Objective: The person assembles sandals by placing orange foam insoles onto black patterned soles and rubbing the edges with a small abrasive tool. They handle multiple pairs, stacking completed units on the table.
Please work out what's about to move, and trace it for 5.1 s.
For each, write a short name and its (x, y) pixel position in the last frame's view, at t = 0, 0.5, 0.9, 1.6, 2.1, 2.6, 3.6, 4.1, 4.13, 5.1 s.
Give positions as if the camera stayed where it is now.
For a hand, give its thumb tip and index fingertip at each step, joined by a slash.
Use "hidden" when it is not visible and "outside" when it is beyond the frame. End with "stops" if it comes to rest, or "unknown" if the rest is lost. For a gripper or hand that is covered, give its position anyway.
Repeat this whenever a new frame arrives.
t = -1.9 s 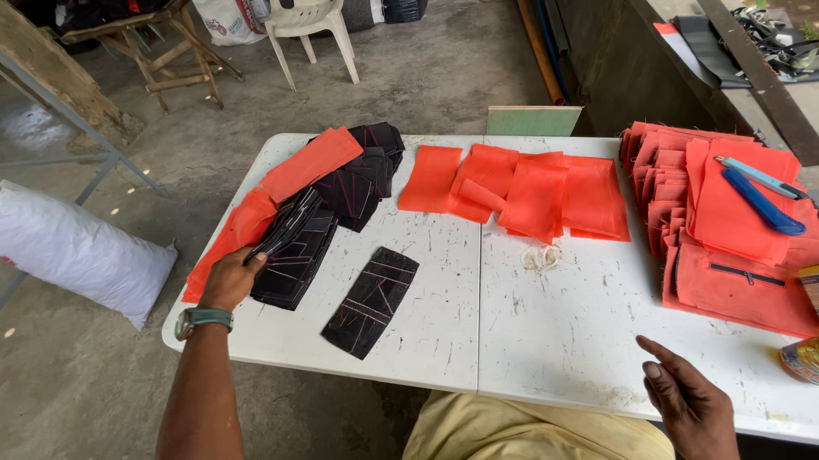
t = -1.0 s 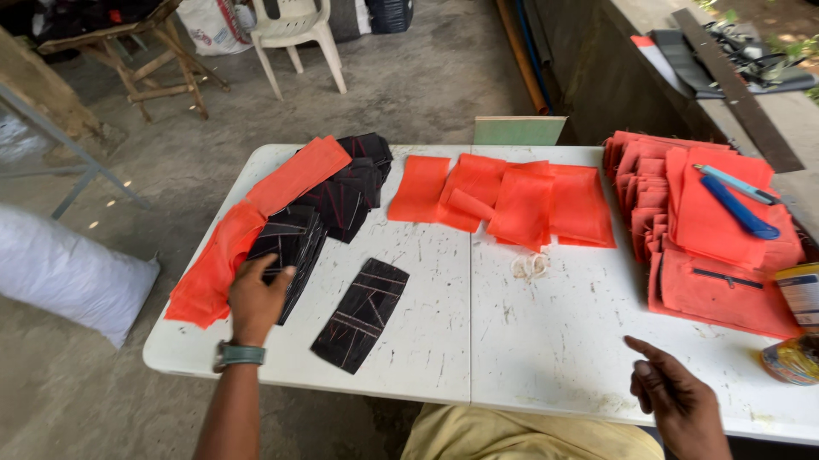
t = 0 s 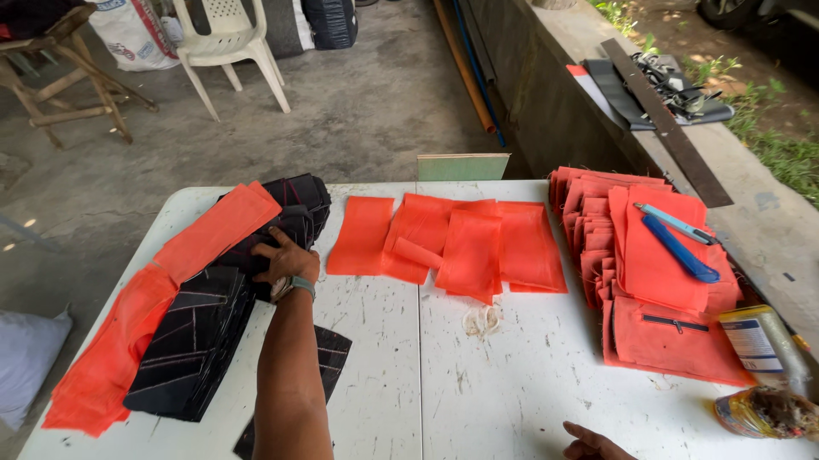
stack of black stitched panels: (276, 238) (270, 242) (262, 251) (319, 277) (505, 395) (517, 399) (544, 407) (555, 439) (558, 442) (551, 428)
long orange strips: (218, 230) (234, 233) (237, 236) (228, 259) stops
left hand: (313, 256)/(268, 230) (292, 269)/(265, 231) (307, 257)/(286, 228) (277, 275)/(292, 245) (423, 390)/(439, 356) (453, 390)/(466, 357) (468, 436)/(451, 353) (472, 438)/(484, 407) (467, 437)/(484, 409) (448, 420)/(463, 383)
right hand: (562, 447)/(562, 425) (568, 442)/(565, 418) (558, 449)/(554, 430) (559, 455)/(544, 423) (612, 432)/(576, 354) (593, 408)/(591, 358) (600, 453)/(623, 371) (612, 445)/(628, 429) (616, 448)/(635, 435) (604, 438)/(619, 392)

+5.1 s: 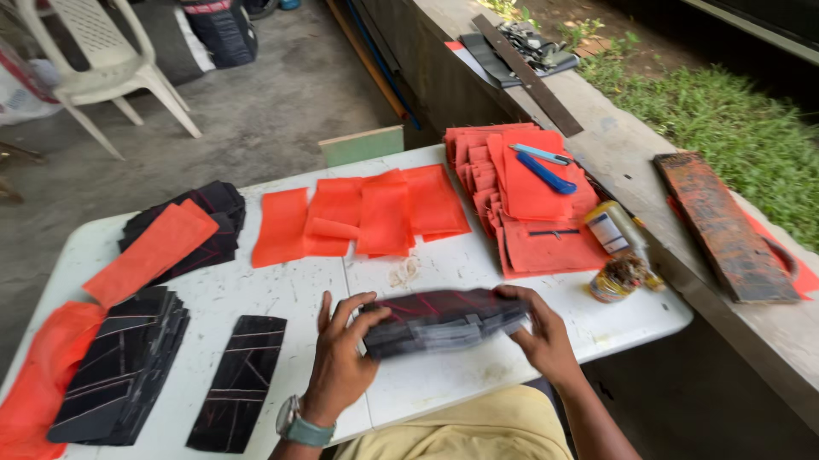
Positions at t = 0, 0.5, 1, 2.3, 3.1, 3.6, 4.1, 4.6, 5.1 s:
stack of black stitched panels: (443, 321) (436, 295) (435, 282) (424, 292) stops
bunch of orange sheets: (46, 377) (46, 377) (46, 377) (46, 377) (50, 380) (27, 394) outside (123, 296) (451, 271)
left hand: (374, 347)/(378, 313) (402, 307)/(376, 278) (401, 293)/(387, 269) (398, 372)/(382, 345) (121, 433)/(64, 412) (24, 442)/(20, 442) outside (89, 272)/(83, 259) (398, 276)/(421, 246)
right hand: (500, 329)/(503, 290) (488, 278)/(499, 262) (483, 270)/(490, 255) (524, 322)/(525, 302) (511, 325)/(524, 285) (517, 340)/(521, 312) (504, 332)/(505, 309) (499, 348)/(504, 316) (541, 255)/(470, 236)

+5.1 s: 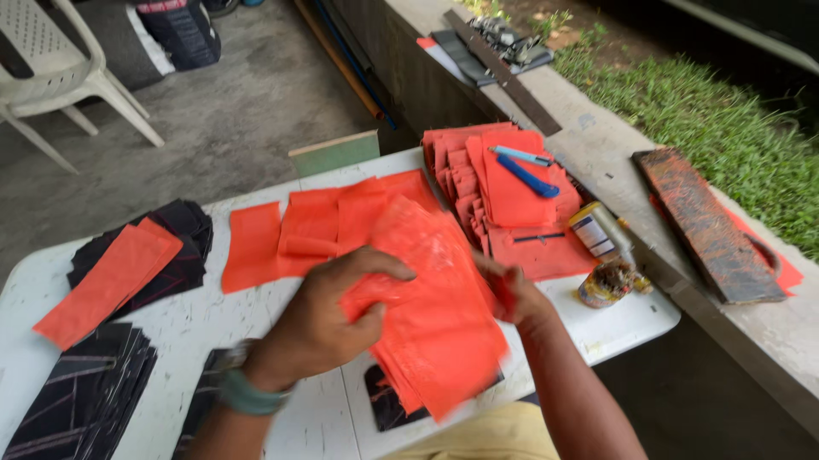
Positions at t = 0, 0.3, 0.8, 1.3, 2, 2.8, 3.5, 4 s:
bunch of orange sheets: (433, 307) (465, 315) (486, 228) (424, 193) (405, 208) (413, 199) (419, 216) (419, 216)
left hand: (374, 308)/(398, 275) (423, 285)/(424, 245) (377, 249)/(368, 231) (409, 205)/(383, 189) (400, 235)/(386, 214) (358, 205)/(354, 195) (309, 276)/(305, 251) (310, 281)/(305, 269)
right hand: (525, 270)/(448, 249) (492, 333)/(491, 280) (511, 234)/(515, 191) (452, 167)/(455, 151) (413, 193)/(420, 158) (430, 199)/(418, 176) (350, 255)/(340, 227) (314, 248)/(312, 245)

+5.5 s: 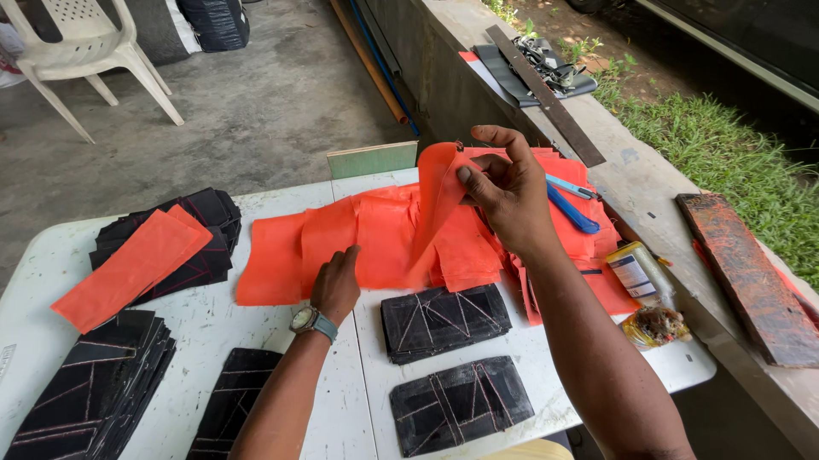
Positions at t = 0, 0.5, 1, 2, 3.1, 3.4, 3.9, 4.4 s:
orange sheet with curled end: (438, 198) (447, 269) (503, 356) (465, 380) (461, 407) (470, 401) (529, 399) (514, 344)
left hand: (351, 270)/(357, 242) (353, 337)/(463, 325) (432, 369)/(468, 395) (412, 427)/(404, 392) (413, 448)/(379, 400) (445, 436)/(416, 381) (546, 407)/(533, 349) (500, 397)/(490, 349)
right hand: (462, 169)/(475, 135) (515, 262)/(525, 223) (546, 361)/(540, 319) (559, 380)/(564, 352) (534, 407)/(545, 377) (539, 396)/(548, 369) (551, 389)/(486, 381) (594, 371)/(582, 365)

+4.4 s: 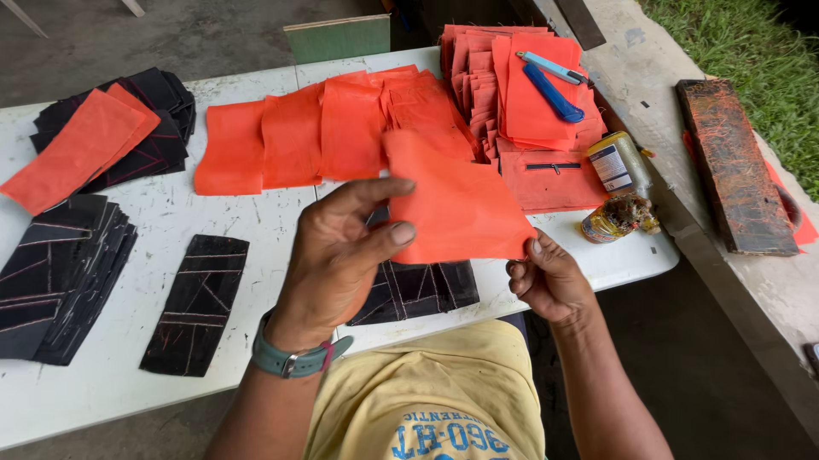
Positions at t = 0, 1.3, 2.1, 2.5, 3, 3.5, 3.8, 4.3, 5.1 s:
orange sheet with curled end: (454, 211) (409, 280) (410, 278) (412, 280) (408, 285) (407, 287) (401, 295) (421, 319) (419, 288)
left hand: (410, 235)/(406, 191) (354, 311)/(330, 266) (357, 306)/(332, 268) (350, 319)/(369, 294) (388, 340)/(411, 301) (343, 367)/(357, 320) (358, 373)/(350, 330) (418, 313)/(407, 256) (386, 273)/(377, 267)
right hand: (538, 246)/(529, 242) (471, 292)/(490, 263) (471, 290)/(490, 261) (476, 302)/(472, 287) (468, 341)/(424, 301) (514, 339)/(474, 297) (510, 333)/(479, 296) (452, 299)/(456, 285) (452, 253)/(465, 243)

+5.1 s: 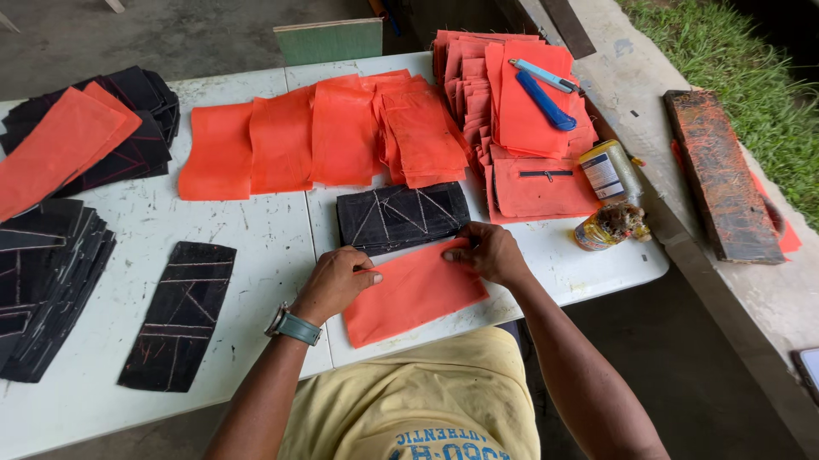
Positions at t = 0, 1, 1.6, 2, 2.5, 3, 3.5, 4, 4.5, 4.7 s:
orange sheet with curled end: (413, 293) (417, 289) (412, 281) (413, 277) (410, 281) (468, 270) (444, 266) (454, 263) (471, 268) (466, 264)
small crusted yellow glue jar: (609, 226) (609, 226) (609, 226) (609, 226) (609, 226) (609, 226) (609, 226) (609, 226) (554, 243) (537, 250)
left hand: (380, 277)/(370, 271) (378, 271)/(367, 270) (348, 274)/(340, 254) (368, 271)/(369, 263) (382, 296)/(383, 264) (459, 274)/(458, 250) (434, 289)/(406, 236) (440, 297)/(397, 237) (433, 301)/(454, 266) (422, 295)/(451, 254)
right hand: (448, 257)/(461, 245) (473, 236)/(488, 222) (405, 304)/(385, 272) (400, 305)/(384, 273) (433, 282)/(438, 239) (469, 278)/(469, 237) (468, 260)/(475, 220) (579, 261)/(660, 235) (536, 267)/(589, 217) (497, 284)/(528, 234)

